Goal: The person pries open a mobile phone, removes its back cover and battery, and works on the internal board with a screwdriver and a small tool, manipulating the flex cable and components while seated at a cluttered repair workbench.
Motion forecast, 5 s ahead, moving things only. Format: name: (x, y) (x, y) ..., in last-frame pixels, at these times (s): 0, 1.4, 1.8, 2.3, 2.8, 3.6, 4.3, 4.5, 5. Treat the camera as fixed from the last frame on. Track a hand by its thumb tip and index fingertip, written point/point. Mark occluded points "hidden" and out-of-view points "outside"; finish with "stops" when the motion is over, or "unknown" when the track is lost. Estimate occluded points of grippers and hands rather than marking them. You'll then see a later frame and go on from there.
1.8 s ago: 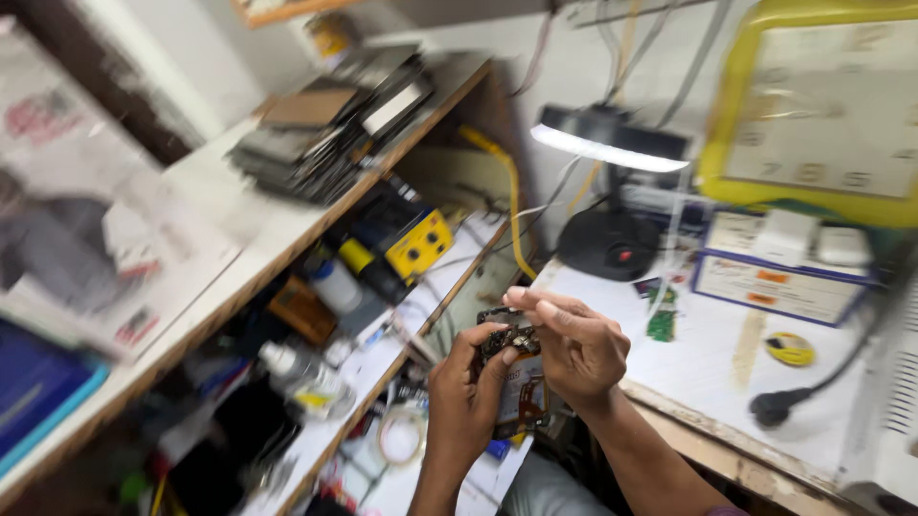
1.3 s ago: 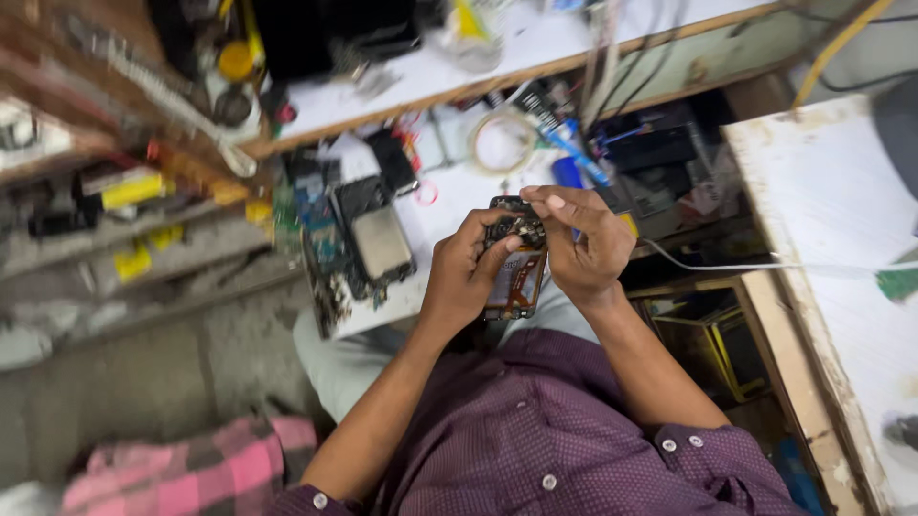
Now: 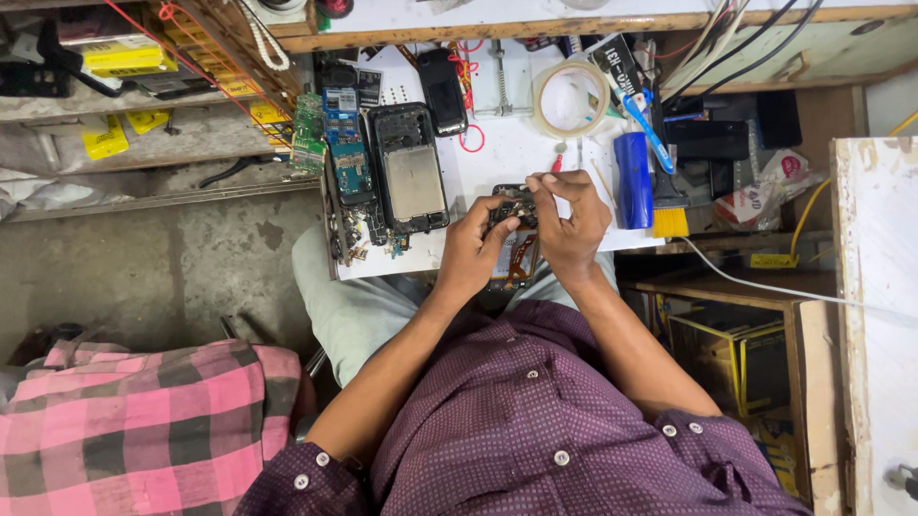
opened smartphone with exposed battery and orange flex cable: (514, 244) (506, 231) (506, 232) (516, 221) (519, 221) (523, 220) (523, 221) (523, 221) (517, 225)
thin cotton swab stick: hidden (539, 196) (562, 204) (549, 217) stops
left hand: (516, 220)/(510, 202) (499, 213)/(495, 199) (499, 212)/(495, 197) (512, 207)/(506, 188) (517, 204)/(512, 183) (520, 199)/(515, 173) (523, 199)/(512, 159) (523, 199)/(509, 151) (501, 179)/(511, 172)
right hand: (533, 182)/(549, 178) (548, 209)/(541, 193) (558, 207)/(551, 194) (540, 225)/(538, 213) (544, 223)/(541, 210) (548, 222)/(545, 207) (548, 223)/(546, 209) stops

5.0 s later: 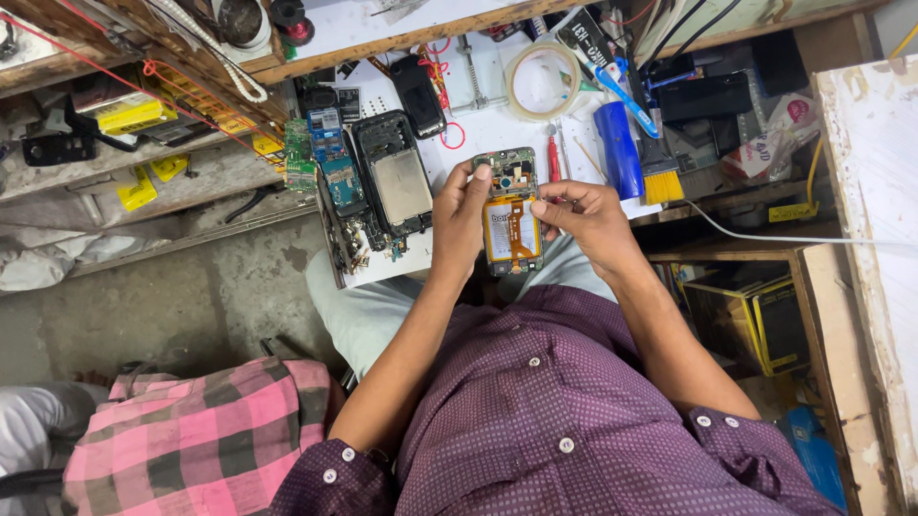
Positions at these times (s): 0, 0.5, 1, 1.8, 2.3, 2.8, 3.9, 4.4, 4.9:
opened smartphone with exposed battery and orange flex cable: (509, 211) (511, 212) (506, 211) (496, 219) (489, 219) (492, 221) (520, 233) (529, 240) (538, 250)
thin cotton swab stick: (545, 198) (545, 200) (545, 188) (570, 178) (574, 178) (572, 175) (558, 178) (555, 178) (550, 186)
left hand: (484, 168)/(495, 159) (482, 172)/(499, 172) (490, 178)/(493, 166) (480, 184)/(483, 171) (473, 185)/(474, 169) (475, 186)/(479, 174) (515, 205)/(502, 182) (523, 212)/(514, 188) (536, 219)/(529, 193)
right hand: (536, 208)/(532, 195) (537, 209)/(534, 196) (541, 196)/(534, 185) (572, 172)/(566, 161) (585, 166)/(576, 156) (585, 166)/(577, 165) (563, 182)/(586, 170) stops

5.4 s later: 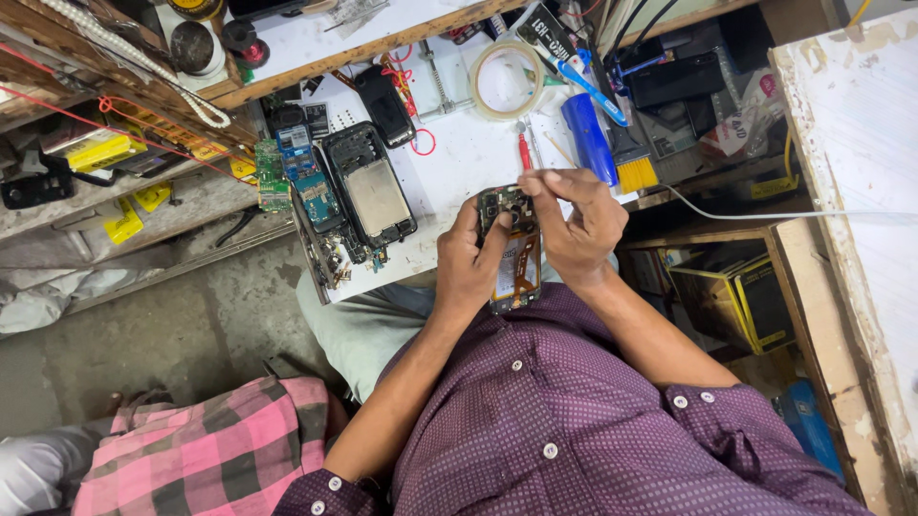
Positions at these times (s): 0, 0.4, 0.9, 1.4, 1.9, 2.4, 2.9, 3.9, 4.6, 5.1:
opened smartphone with exposed battery and orange flex cable: (512, 249) (512, 249) (475, 211) (480, 190) (481, 194) (477, 199) (472, 208) (480, 230) stops
thin cotton swab stick: (525, 188) (523, 185) (544, 170) (521, 194) (523, 203) (521, 205) (534, 197) (488, 194) stops
left hand: (505, 214)/(504, 196) (504, 214)/(502, 195) (459, 182)/(454, 158) (450, 163)/(458, 151) (457, 165)/(459, 153) (459, 166)/(452, 151) (456, 171)/(446, 160) (467, 191)/(455, 186) stops
right hand: (538, 181)/(554, 174) (527, 183)/(545, 175) (537, 171)/(527, 156) (505, 205)/(502, 190) (509, 208)/(505, 191) (504, 212)/(498, 195) (526, 184)/(521, 171) (498, 197)/(493, 187) stops

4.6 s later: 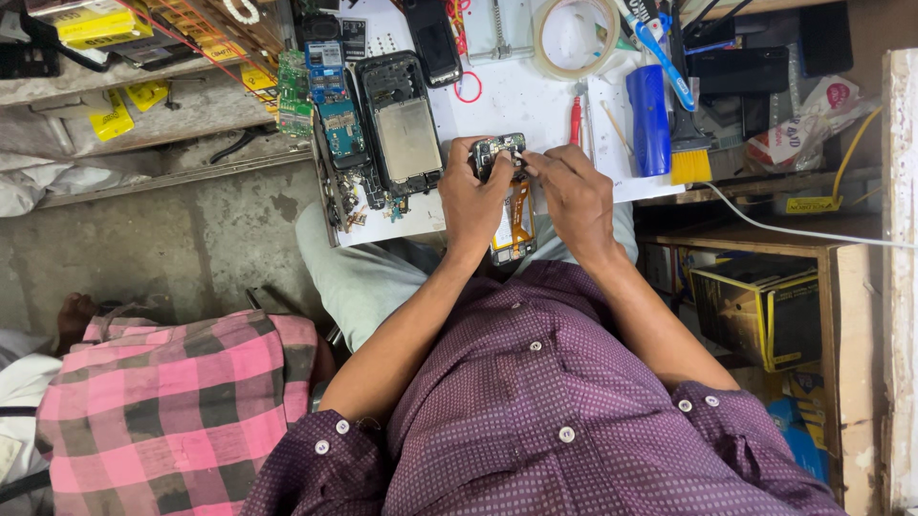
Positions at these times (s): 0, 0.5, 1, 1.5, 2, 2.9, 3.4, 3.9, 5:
thin cotton swab stick: (525, 162) (523, 163) (523, 160) (525, 166) (526, 162) (526, 161) (529, 162) (527, 161) (550, 163)
right hand: (543, 171)/(530, 151) (541, 172)/(529, 154) (543, 171)/(529, 154) (539, 174)/(532, 161) (535, 167)/(537, 159) (535, 165)/(536, 162) (533, 165)/(535, 160) (534, 166)/(535, 161) (567, 166)/(576, 166)

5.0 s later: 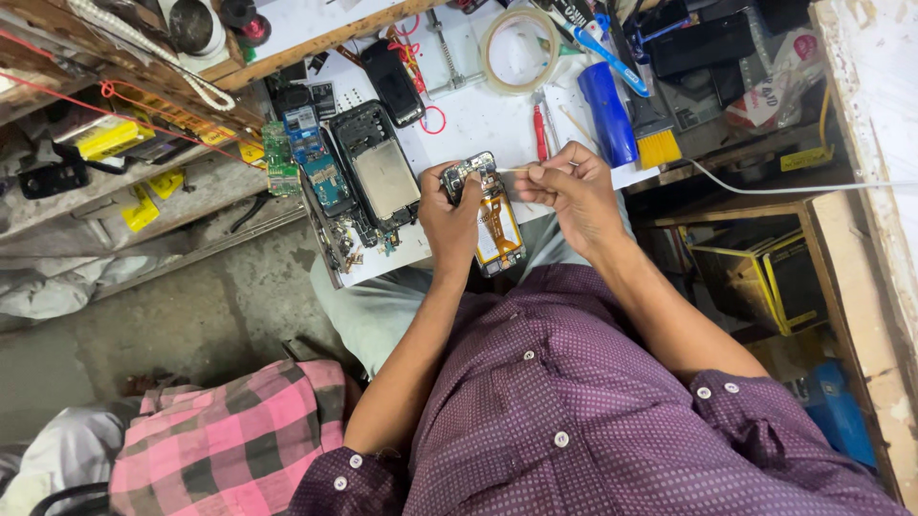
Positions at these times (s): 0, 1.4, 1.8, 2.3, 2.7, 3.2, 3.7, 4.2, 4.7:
thin cotton swab stick: (522, 169) (501, 178) stops
right hand: (539, 169)/(548, 167) (515, 187)/(503, 172) (514, 188)/(502, 173) (511, 189)/(502, 172) (513, 190)/(504, 176) (522, 194)/(506, 177) stops

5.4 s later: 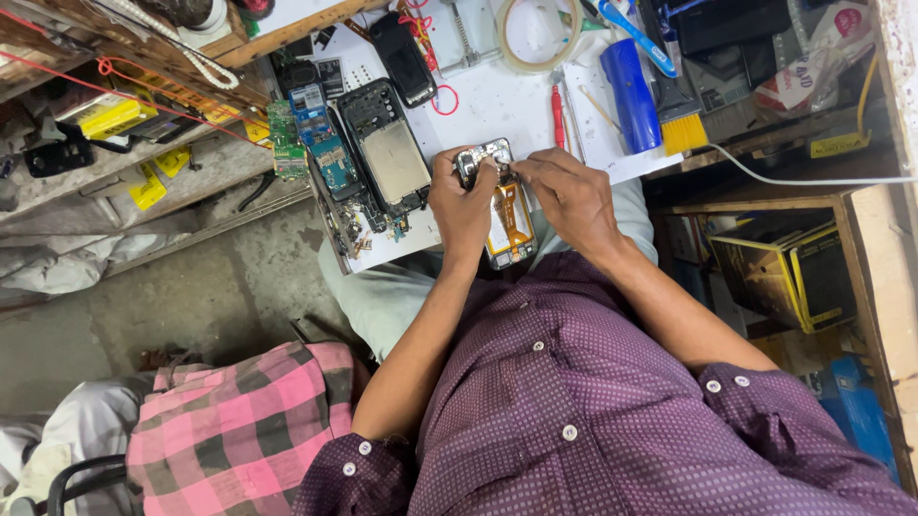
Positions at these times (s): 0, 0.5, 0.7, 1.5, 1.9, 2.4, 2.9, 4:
thin cotton swab stick: (512, 168) (549, 147) (560, 145) (558, 157) (545, 167) (508, 150) stops
left hand: (487, 160)/(477, 152) (488, 162)/(478, 153) (488, 163)/(478, 154) (488, 162)/(477, 153) (494, 161)/(484, 151) (505, 164)/(498, 146) stops
right hand: (534, 178)/(517, 161) (550, 158)/(543, 141) (563, 152)/(551, 137) (562, 158)/(546, 142) (552, 174)/(546, 162) (533, 152)/(520, 142) (531, 155)/(512, 142) (537, 157)/(512, 143)

